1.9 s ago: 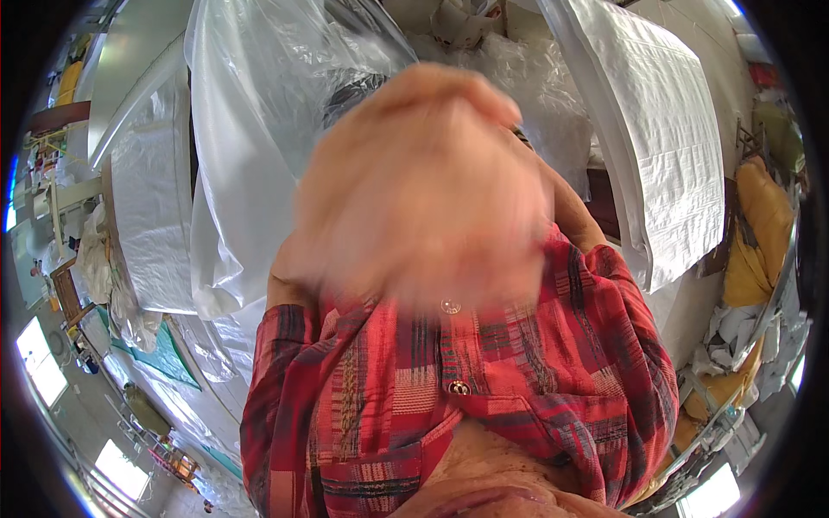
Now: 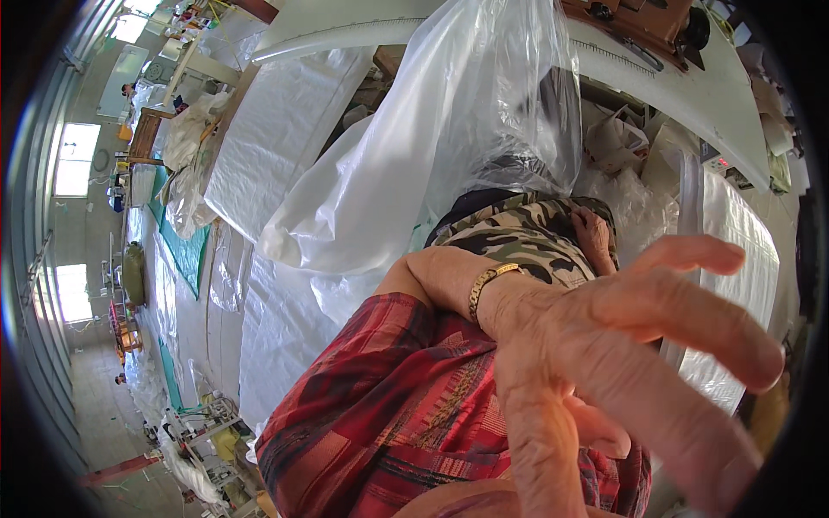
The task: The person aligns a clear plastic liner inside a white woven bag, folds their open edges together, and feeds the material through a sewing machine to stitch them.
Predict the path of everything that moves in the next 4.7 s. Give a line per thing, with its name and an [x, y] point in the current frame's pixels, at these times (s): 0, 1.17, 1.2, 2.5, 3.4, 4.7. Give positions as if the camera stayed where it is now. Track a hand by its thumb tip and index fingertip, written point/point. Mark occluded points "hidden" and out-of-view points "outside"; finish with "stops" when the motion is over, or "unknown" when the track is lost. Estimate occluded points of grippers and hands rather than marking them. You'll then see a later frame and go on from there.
left hand: [664, 420]/[680, 454] [653, 453]/[668, 483] [653, 451]/[668, 481] [646, 417]/[667, 450] [679, 250]/[695, 233] [678, 237]/[692, 224]

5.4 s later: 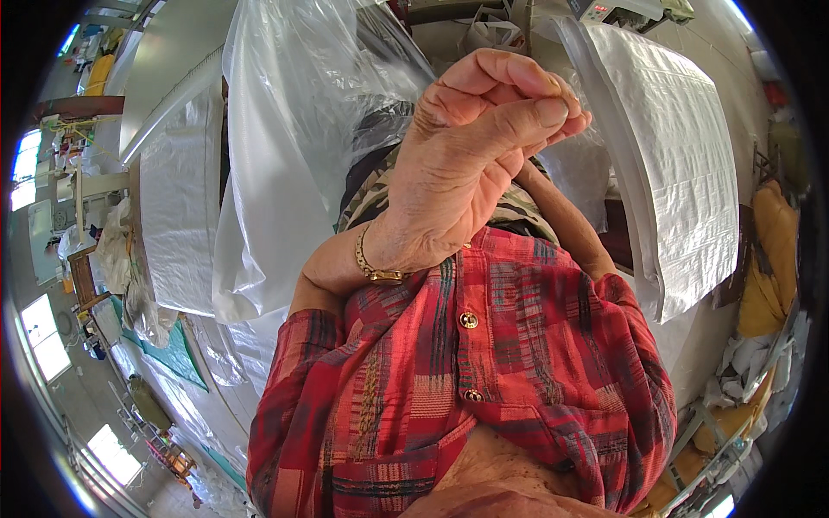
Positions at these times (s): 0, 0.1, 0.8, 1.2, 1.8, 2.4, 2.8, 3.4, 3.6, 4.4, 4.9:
left hand: [540, 107]/[542, 85] [542, 110]/[545, 86] [493, 350]/[448, 288] [427, 517]/outside [564, 468]/[572, 474] [560, 471]/[564, 484] [555, 472]/[560, 487] [567, 480]/[568, 499] [567, 482]/[568, 502] [560, 473]/[563, 502] [560, 473]/[560, 503]

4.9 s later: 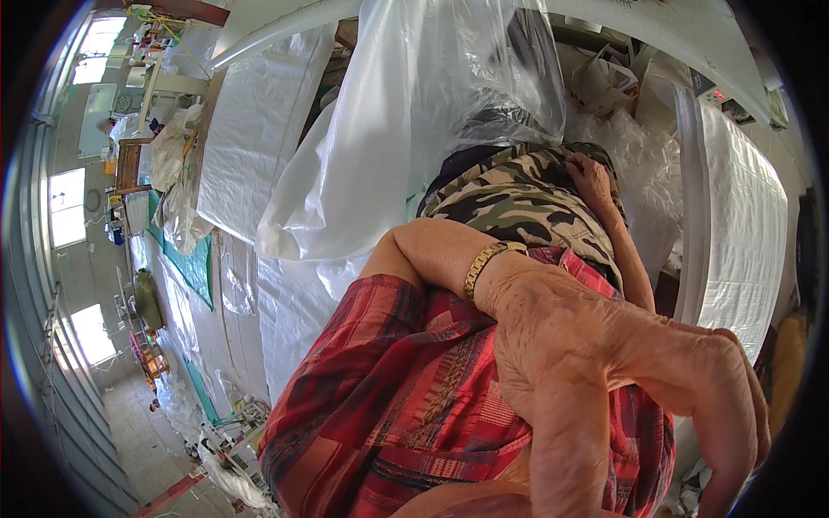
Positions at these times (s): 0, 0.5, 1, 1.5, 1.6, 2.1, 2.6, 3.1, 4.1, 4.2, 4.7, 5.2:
left hand: [636, 486]/[616, 517] [638, 486]/[620, 517] [642, 482]/outside [638, 478]/outside [637, 478]/outside [630, 444]/[593, 507] [691, 188]/[725, 166] [690, 183]/[683, 161] [528, 137]/[523, 147] [526, 132]/[521, 147] [531, 140]/[522, 150] [531, 133]/[521, 151]
right hand: [569, 164]/[570, 161] [569, 164]/[570, 161] [569, 163]/[570, 161] [568, 164]/[569, 162] [568, 164]/[569, 162] [567, 164]/[568, 162] [561, 169]/[564, 166] [579, 149]/[577, 151] [781, 222]/[743, 229] [777, 203]/[744, 212] unknown

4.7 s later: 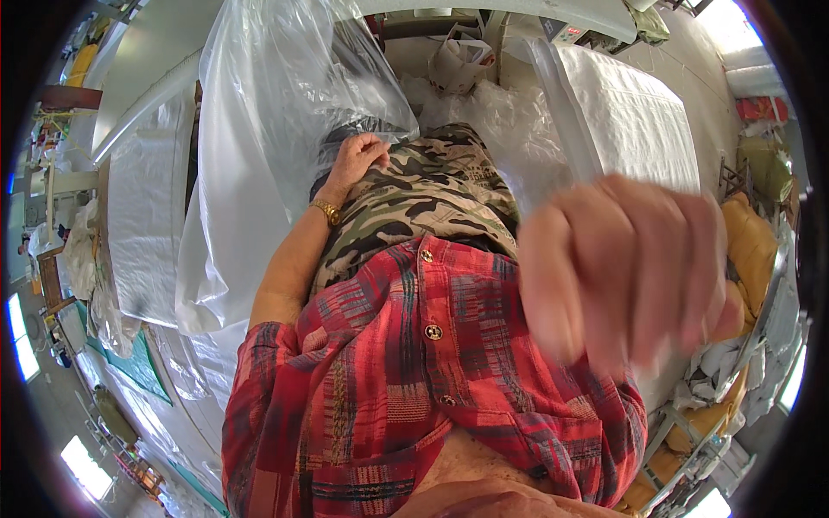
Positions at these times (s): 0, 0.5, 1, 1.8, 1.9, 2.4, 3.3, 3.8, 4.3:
right hand: [723, 318]/[680, 338] [700, 463]/[668, 459] [695, 457]/[667, 459] [703, 446]/[682, 452] [703, 446]/[684, 450] [702, 449]/[690, 453] [690, 439]/[685, 440] [695, 437]/[704, 438] [695, 444]/[711, 448]

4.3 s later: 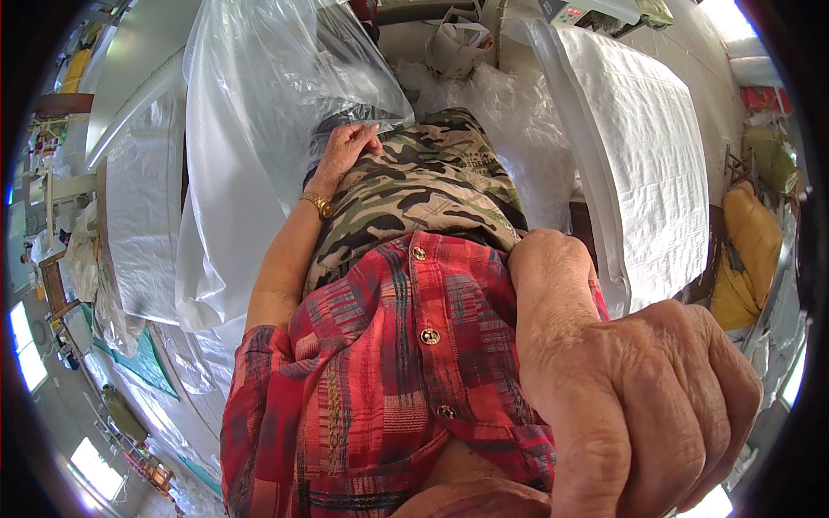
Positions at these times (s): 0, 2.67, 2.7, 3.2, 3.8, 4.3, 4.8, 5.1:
right hand: [695, 468]/[709, 485] [696, 351]/[740, 154] [699, 331]/[719, 117] [702, 266]/[673, 69] [681, 358]/[641, 312] [542, 501]/outside [408, 458]/outside [440, 473]/outside

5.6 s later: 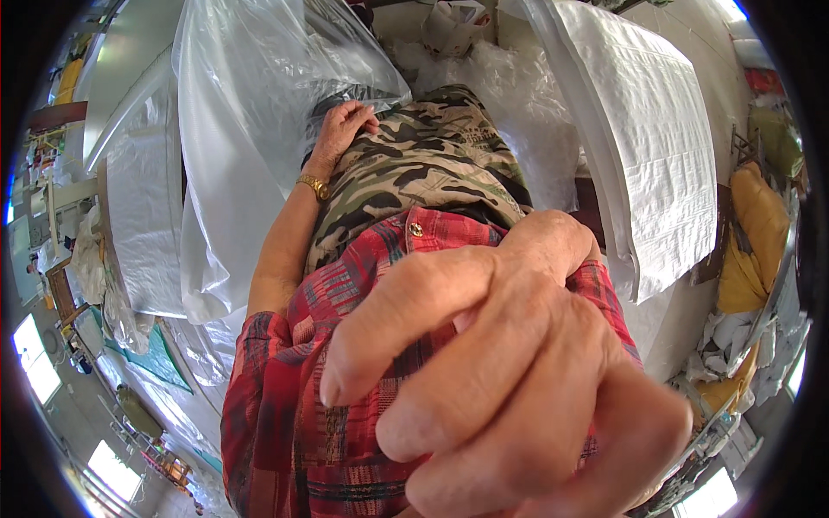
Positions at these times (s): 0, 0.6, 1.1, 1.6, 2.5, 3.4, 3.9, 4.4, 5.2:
clear plastic liner: [301, 60] [301, 60] [301, 60] [301, 60] [254, 74] [192, 82] [245, 110] [278, 131] [198, 148]
white woven bag: [229, 175] [229, 175] [229, 175] [229, 175] [218, 174] [100, 143] [165, 157] [182, 209] [167, 220]
left hand: [372, 107]/[372, 120] [374, 107]/[376, 117] [375, 118]/[372, 118] [286, 140]/[278, 136] [259, 214]/[206, 245] [37, 269]/[31, 276] [66, 188]/[59, 179] [247, 226]/[252, 216] [45, 195]/[38, 196]
right hand: [470, 455]/[508, 428] [469, 45]/[403, 10] [421, 70]/[412, 94] [416, 8]/[402, 17] [315, 34]/[316, 39] [292, 33]/[301, 77] [343, 83]/[339, 100] [341, 101]/[334, 104] [356, 72]/[345, 98]

